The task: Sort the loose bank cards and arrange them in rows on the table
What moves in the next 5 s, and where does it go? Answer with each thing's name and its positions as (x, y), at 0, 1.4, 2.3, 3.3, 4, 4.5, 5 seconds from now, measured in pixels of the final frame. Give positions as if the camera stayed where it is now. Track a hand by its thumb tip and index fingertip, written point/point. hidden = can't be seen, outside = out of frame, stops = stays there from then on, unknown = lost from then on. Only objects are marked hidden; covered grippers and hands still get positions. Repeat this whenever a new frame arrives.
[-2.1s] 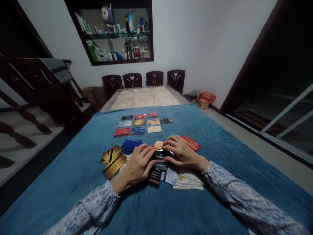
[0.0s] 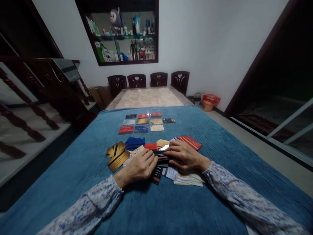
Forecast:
black card with white text: (161, 155) (161, 147) (159, 144) (143, 132) (132, 121) (131, 118) (132, 116)
left hand: (155, 163)/(159, 160) (151, 145)/(156, 144) (149, 146)/(155, 140) (133, 138)/(139, 128) (127, 127)/(130, 120) (125, 122)/(129, 116) (126, 120)/(130, 116)
right hand: (168, 162)/(164, 157) (169, 148)/(164, 143) (168, 148)/(162, 139) (149, 138)/(145, 128) (138, 126)/(137, 120) (136, 121)/(136, 117) (136, 119)/(135, 115)

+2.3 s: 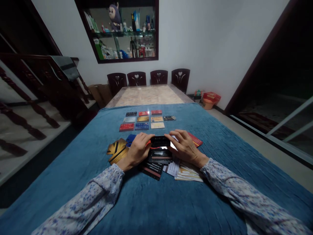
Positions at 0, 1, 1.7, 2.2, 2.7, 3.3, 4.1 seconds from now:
black card with white text: (160, 141) (142, 129) (131, 118) (130, 114) stops
left hand: (150, 142)/(156, 137) (134, 135)/(140, 125) (128, 124)/(131, 117) (125, 119)/(129, 114) (126, 118)/(130, 113) (127, 118)/(131, 115) (127, 119)/(130, 116)
right hand: (169, 144)/(163, 136) (150, 135)/(145, 125) (139, 124)/(138, 117) (136, 119)/(136, 114) (137, 117)/(135, 113) (136, 117)/(136, 115) (137, 117)/(135, 116)

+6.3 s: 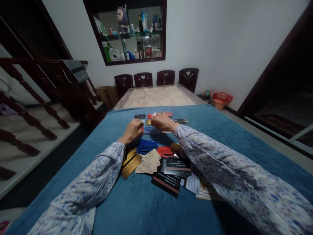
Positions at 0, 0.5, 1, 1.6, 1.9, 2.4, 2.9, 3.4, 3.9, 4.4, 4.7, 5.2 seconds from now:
black card with white text: (178, 164) (178, 164) (178, 164) (178, 164) (175, 164) (176, 165) (177, 165) (177, 164) (177, 163) (177, 159) (177, 158) (175, 157)
left hand: (141, 126)/(143, 128) (146, 133)/(150, 135) (153, 144)/(156, 144) (161, 154)/(166, 156) (166, 163)/(171, 160) (166, 170)/(171, 162) (167, 170)/(171, 163) (167, 169)/(170, 166) (166, 166)/(169, 164) (164, 162)/(175, 157) (167, 158)/(174, 153) (164, 157)/(172, 153)
right hand: (153, 123)/(153, 125) (157, 131)/(157, 133) (166, 138)/(166, 140) (175, 149)/(175, 151) (177, 158)/(176, 156) (183, 172)/(180, 162) (183, 169)/(180, 164) (184, 171)/(180, 164) (183, 164)/(182, 163) (184, 156)/(179, 156) (183, 155)/(179, 154) (181, 154)/(176, 151)

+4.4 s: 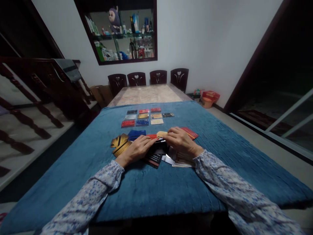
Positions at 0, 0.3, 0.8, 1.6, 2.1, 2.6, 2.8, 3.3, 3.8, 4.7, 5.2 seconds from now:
black card with white text: (159, 141) (159, 140) (158, 140) (158, 139) (157, 140) (157, 139) (157, 140) (154, 137) (148, 132) (134, 119) (132, 114)
left hand: (150, 145)/(158, 141) (152, 141)/(158, 138) (150, 141)/(157, 138) (150, 142)/(155, 136) (150, 146)/(154, 133) (149, 146)/(154, 134) (149, 146)/(153, 135) (147, 143)/(150, 134) (142, 138)/(144, 129) (133, 124)/(131, 118) (128, 119)/(129, 114)
right hand: (165, 139)/(163, 140) (164, 138)/(162, 138) (164, 139)/(161, 137) (166, 145)/(159, 135) (164, 143)/(159, 133) (164, 144)/(159, 133) (163, 144)/(159, 134) (162, 142)/(158, 133) (155, 137)/(152, 129) (140, 123)/(139, 118) (138, 118)/(138, 114)

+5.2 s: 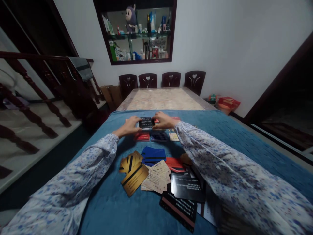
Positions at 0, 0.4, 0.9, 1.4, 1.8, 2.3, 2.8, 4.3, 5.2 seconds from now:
left hand: (140, 129)/(142, 122) (140, 126)/(141, 120) (140, 124)/(142, 119) (141, 123)/(143, 120) (140, 123)/(142, 121) (139, 124)/(142, 122) (140, 124)/(142, 121) (142, 123)/(145, 125) (155, 139)/(158, 141)
right hand: (152, 129)/(152, 123) (151, 125)/(151, 120) (150, 123)/(150, 119) (150, 123)/(150, 119) (150, 123)/(151, 120) (150, 123)/(151, 121) (151, 123)/(151, 121) (160, 124)/(157, 125) (178, 140)/(175, 141)

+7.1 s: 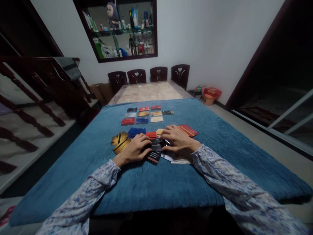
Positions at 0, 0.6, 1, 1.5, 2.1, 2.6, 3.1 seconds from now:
glossy black card with white text: (157, 145) (157, 145) (156, 145) (156, 144) (155, 139) (154, 134) (153, 132)
left hand: (151, 148)/(151, 148) (150, 152)/(152, 149) (150, 151)/(151, 150) (150, 149)/(150, 149) (147, 140)/(150, 140) (144, 137)/(150, 131) (143, 135)/(148, 129)
right hand: (161, 149)/(160, 141) (163, 153)/(160, 145) (164, 151)/(160, 145) (163, 149)/(159, 144) (163, 136)/(159, 137) (163, 133)/(157, 130) (161, 135)/(156, 128)

